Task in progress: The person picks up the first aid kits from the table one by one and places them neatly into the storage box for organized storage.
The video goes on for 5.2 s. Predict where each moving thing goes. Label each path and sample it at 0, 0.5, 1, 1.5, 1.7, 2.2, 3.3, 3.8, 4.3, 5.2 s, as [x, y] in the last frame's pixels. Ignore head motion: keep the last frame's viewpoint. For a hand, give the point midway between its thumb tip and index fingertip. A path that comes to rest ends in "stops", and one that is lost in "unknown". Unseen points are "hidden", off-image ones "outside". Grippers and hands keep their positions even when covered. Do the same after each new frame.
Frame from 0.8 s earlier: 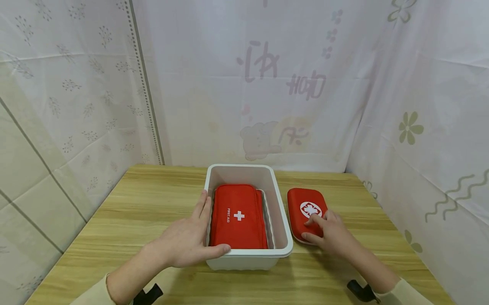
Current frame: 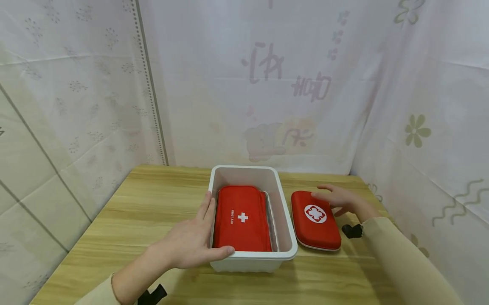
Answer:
red hard-shell first aid kit with round white emblem: [316, 219] [315, 220] [315, 219] [316, 222] [318, 223] [324, 218] [325, 193] [309, 179] [285, 174] [247, 190]
right hand: [326, 192] [324, 197] [325, 193] [326, 192] [328, 192] [335, 186] [342, 158] [325, 143] [300, 138] [256, 156]

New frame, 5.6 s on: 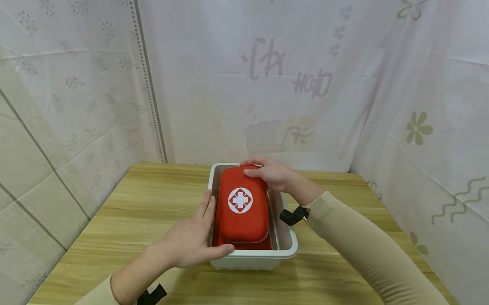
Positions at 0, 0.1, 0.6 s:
red hard-shell first aid kit with round white emblem: [243, 203] [243, 204] [239, 219]

